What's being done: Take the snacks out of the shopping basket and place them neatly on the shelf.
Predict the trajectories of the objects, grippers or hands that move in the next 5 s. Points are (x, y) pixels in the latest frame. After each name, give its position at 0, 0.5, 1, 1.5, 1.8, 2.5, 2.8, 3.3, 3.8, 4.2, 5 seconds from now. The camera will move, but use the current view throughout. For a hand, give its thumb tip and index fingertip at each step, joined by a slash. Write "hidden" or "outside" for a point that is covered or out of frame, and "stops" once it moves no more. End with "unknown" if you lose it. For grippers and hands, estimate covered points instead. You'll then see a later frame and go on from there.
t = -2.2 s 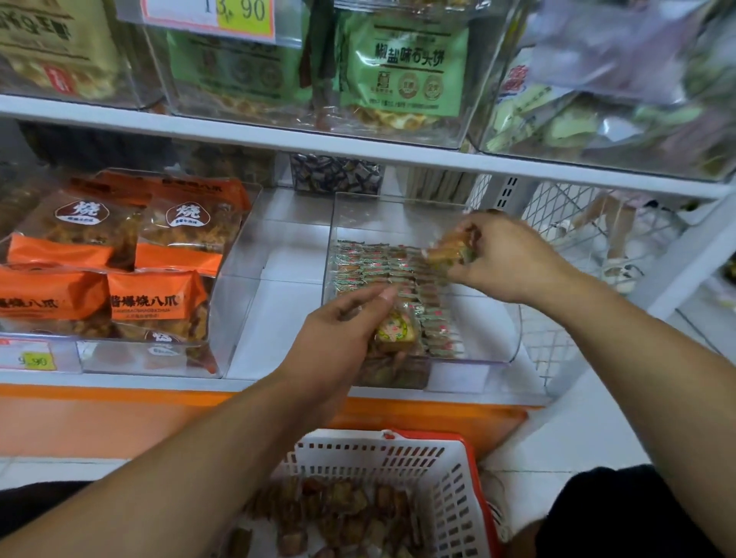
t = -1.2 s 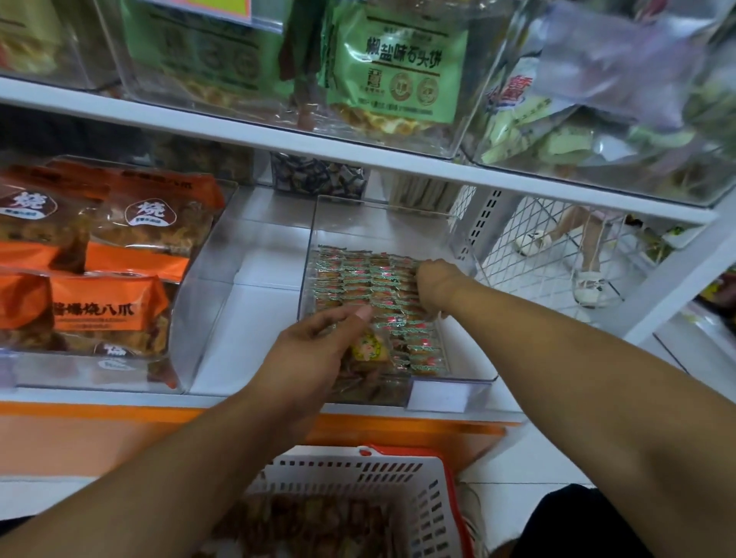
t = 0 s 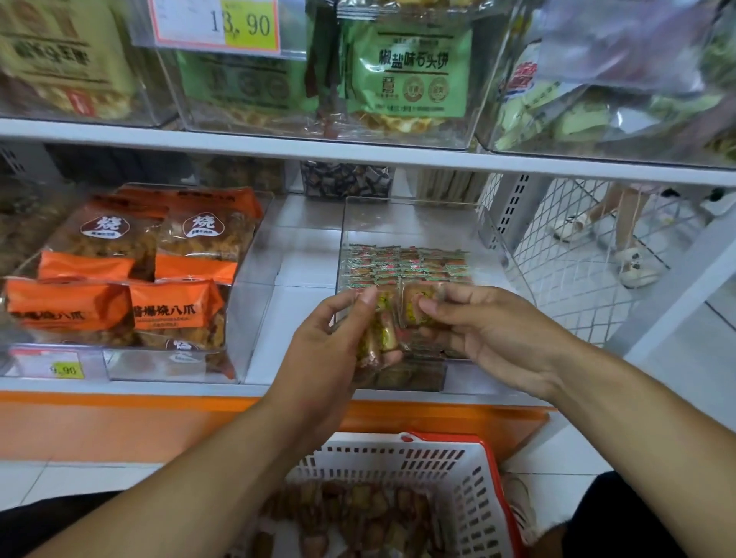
bunch of wrapped snack packets: (397, 322) (398, 324) (379, 348) (375, 319) (382, 316) (381, 346) (409, 339) (459, 303) hidden hidden hidden
left hand: (373, 291)/(379, 296) (358, 289)/(388, 303) (346, 302)/(373, 295) (339, 283)/(367, 256) (344, 291)/(360, 257) (349, 291)/(402, 318) (371, 288)/(420, 314) (429, 388)/(410, 327) (420, 402)/(411, 320) (318, 547)/(322, 514) outside
right hand: (422, 306)/(402, 294) (421, 304)/(412, 304) (396, 374)/(383, 334) (384, 325)/(347, 320) (393, 335)/(384, 300) (370, 386)/(365, 287) (394, 361)/(390, 277) (458, 318)/(458, 282) (466, 314)/(467, 271) (424, 495)/(420, 515) outside

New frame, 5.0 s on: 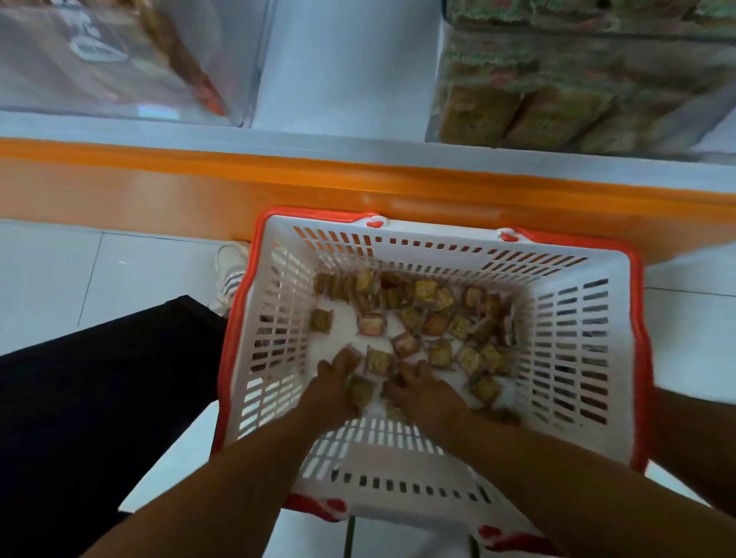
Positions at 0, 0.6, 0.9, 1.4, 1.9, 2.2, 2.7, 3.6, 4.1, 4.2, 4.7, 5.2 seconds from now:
bunch of wrapped snack packets: (374, 394) (392, 390) (385, 350) (473, 244) hidden outside hidden hidden (626, 89) (637, 96) hidden hidden
left hand: (364, 408)/(355, 361) (380, 411)/(395, 387) (390, 344)/(424, 344) (501, 161)/(528, 232) unknown
right hand: (400, 397)/(381, 381) (397, 392)/(379, 370) (387, 340)/(376, 329) (466, 252)/(537, 115) unknown

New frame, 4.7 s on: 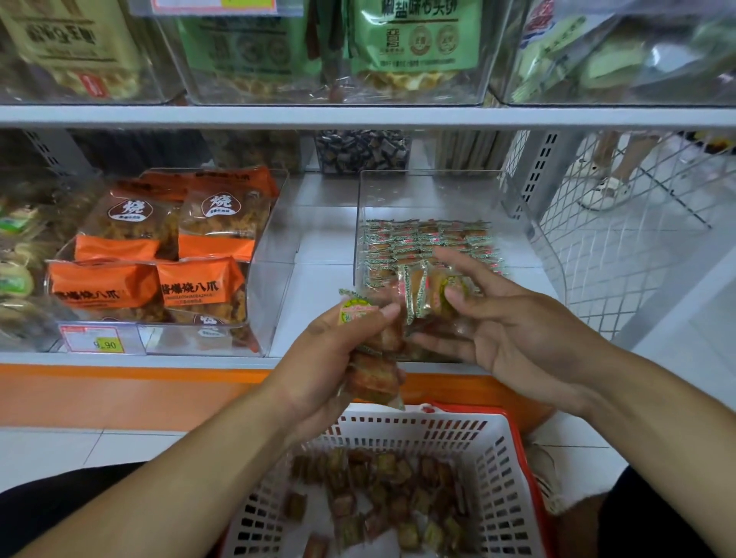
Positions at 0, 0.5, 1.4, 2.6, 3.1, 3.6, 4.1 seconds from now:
bunch of wrapped snack packets: (389, 328) (385, 330) (400, 324) (398, 327) (395, 322) (395, 321) (391, 310)
left hand: (397, 310)/(409, 310) (389, 309)/(400, 305) (396, 336)/(401, 311) (420, 293)/(419, 293) (419, 285)/(418, 292) (420, 286)/(416, 287) (386, 250)/(413, 275)
right hand: (445, 298)/(423, 255) (431, 327)/(419, 286) (437, 302)/(404, 294) (501, 276)/(495, 238) (499, 295)/(491, 274) (508, 309)/(498, 277) (436, 326)/(418, 270)

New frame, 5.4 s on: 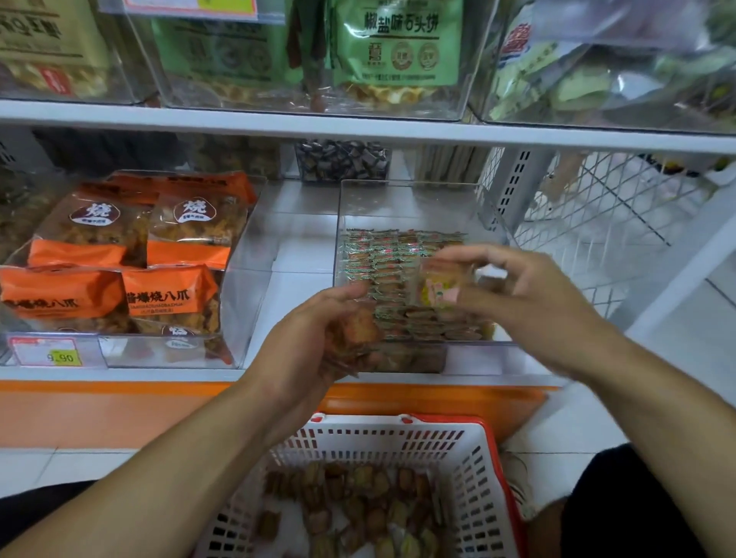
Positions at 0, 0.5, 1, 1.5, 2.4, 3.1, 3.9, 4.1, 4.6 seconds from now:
bunch of wrapped snack packets: (354, 331) (375, 341) (375, 333) (368, 330) (381, 290) (386, 232) (358, 227) stops
left hand: (353, 309)/(373, 292) (382, 315)/(393, 305) (356, 310)/(385, 292) (352, 308)/(394, 297) (330, 271)/(371, 297) (375, 280)/(359, 228) (371, 304)/(348, 247) (346, 345)/(334, 344) (301, 546)/(292, 506)
right hand: (441, 302)/(434, 259) (497, 321)/(482, 312) (443, 304)/(432, 286) (373, 349)/(360, 281) (407, 307)/(404, 274) (382, 244)/(387, 216) (382, 221)/(380, 210) (373, 212)/(375, 207) (360, 522)/(370, 505)

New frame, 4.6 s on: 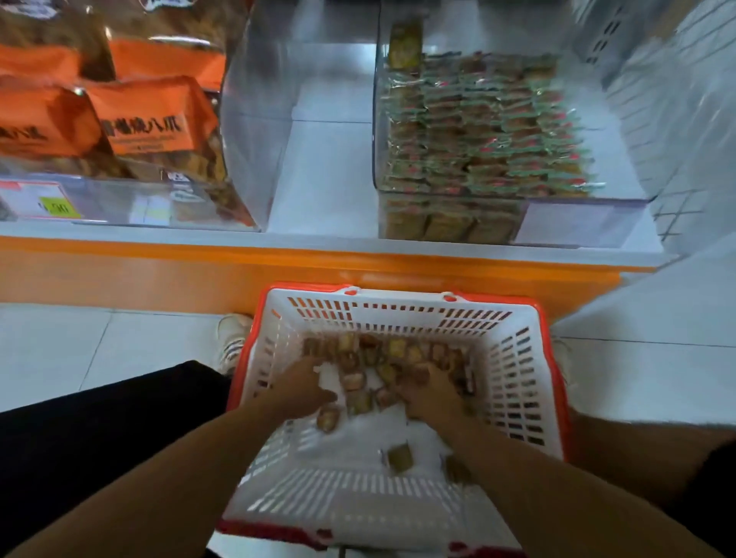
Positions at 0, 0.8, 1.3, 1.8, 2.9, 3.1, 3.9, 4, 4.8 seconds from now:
bunch of wrapped snack packets: hidden (377, 368) (374, 377) (372, 346) (372, 102) (379, 94) (392, 127) (389, 126) (360, 39)
left hand: (338, 400)/(329, 369) (380, 355)/(375, 350) (369, 363)/(366, 365) (375, 305)/(392, 322) (320, 20)/(369, 29) (328, 18)/(372, 35) (378, 63)/(399, 100) (379, 64)/(394, 98) outside/(389, 10)
right hand: (394, 386)/(404, 373) (380, 374)/(381, 355) (384, 379)/(384, 349) (389, 364)/(370, 337) (443, 100)/(422, 97) (455, 85)/(438, 91) (443, 153)/(396, 130) (448, 154)/(401, 109) (439, 127)/(435, 77)

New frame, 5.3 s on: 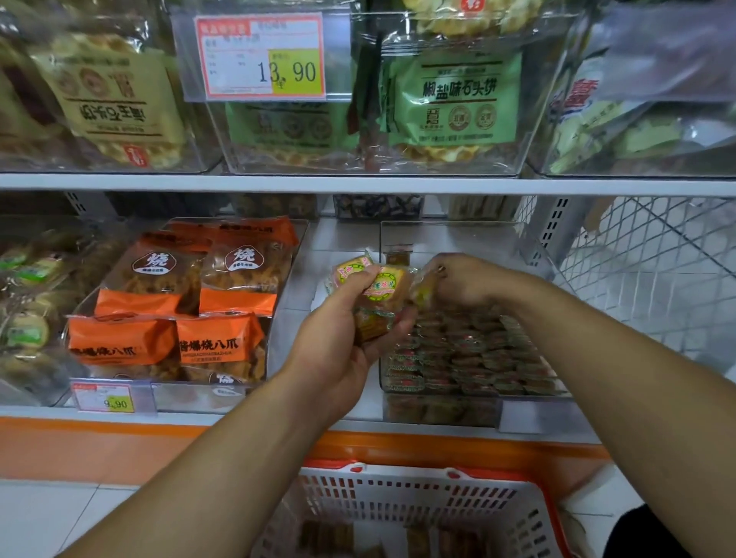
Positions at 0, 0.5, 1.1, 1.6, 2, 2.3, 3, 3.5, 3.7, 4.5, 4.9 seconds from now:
bunch of wrapped snack packets: (374, 293) (375, 299) (370, 303) (386, 322) (405, 329) (410, 330) (409, 324) (409, 327) (403, 332) (415, 329) (408, 335)
left hand: (379, 270)/(393, 280) (382, 280)/(396, 290) (376, 284)/(389, 295) (366, 291)/(398, 303) (400, 298)/(422, 305) (401, 297)/(426, 305) (365, 280)/(407, 299) (386, 285)/(422, 303) (377, 290)/(411, 304) (396, 304)/(410, 304) (381, 277)/(411, 303)
right hand: (424, 303)/(419, 294) (413, 283)/(421, 253) (402, 282)/(418, 251) (407, 329)/(399, 297) (432, 323)/(424, 308) (432, 328)/(428, 289) (454, 341)/(429, 302) (422, 340)/(434, 295) (431, 354)/(421, 315) (445, 348)/(417, 305) (439, 352)/(407, 318)

